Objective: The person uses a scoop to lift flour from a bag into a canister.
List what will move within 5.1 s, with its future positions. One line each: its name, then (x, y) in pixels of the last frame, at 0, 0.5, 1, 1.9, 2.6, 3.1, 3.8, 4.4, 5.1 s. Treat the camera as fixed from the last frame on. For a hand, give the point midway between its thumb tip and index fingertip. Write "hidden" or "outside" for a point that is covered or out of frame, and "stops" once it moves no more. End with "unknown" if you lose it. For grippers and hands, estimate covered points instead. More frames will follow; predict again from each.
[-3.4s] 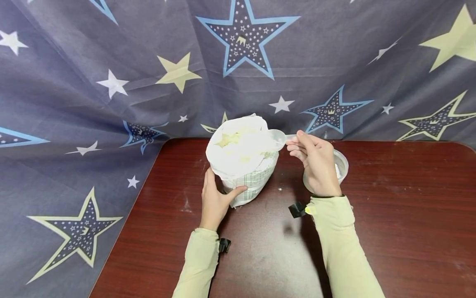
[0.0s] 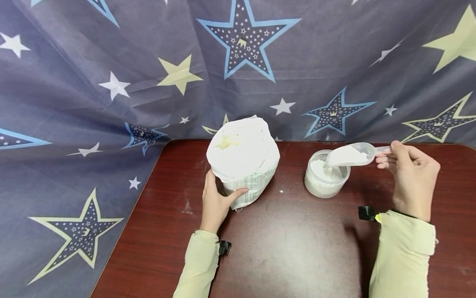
clear plastic scoop: (357, 154) (356, 156) (354, 157) (354, 154) (358, 149) (331, 139) (283, 135) (276, 134) hidden
right hand: (379, 143) (374, 145) (368, 144) (360, 146) (374, 142) (353, 133) (302, 127) (293, 128) (255, 137)

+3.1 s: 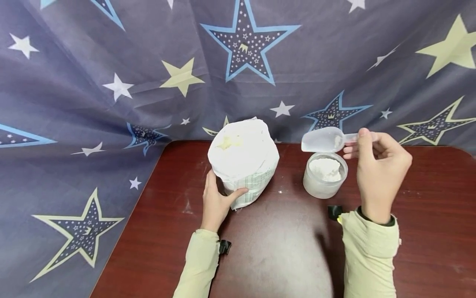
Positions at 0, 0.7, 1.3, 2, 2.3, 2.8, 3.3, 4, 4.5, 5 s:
clear plastic scoop: (329, 140) (283, 136) (276, 136) hidden hidden hidden hidden (267, 144) (278, 144) (308, 144)
right hand: (350, 135) (301, 129) (293, 129) (255, 138) (245, 141) (238, 148) (250, 143) (273, 137) (294, 137) (329, 139)

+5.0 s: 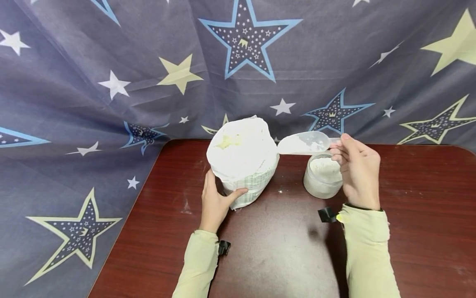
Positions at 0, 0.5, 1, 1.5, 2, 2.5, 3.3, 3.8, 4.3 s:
clear plastic scoop: (309, 143) (340, 146) (355, 155) (351, 161) (349, 161) (349, 160) (351, 160) (349, 159) (333, 161)
right hand: (331, 138) (363, 139) (375, 144) (367, 148) (360, 149) (360, 149) (366, 148) (362, 152) (351, 153)

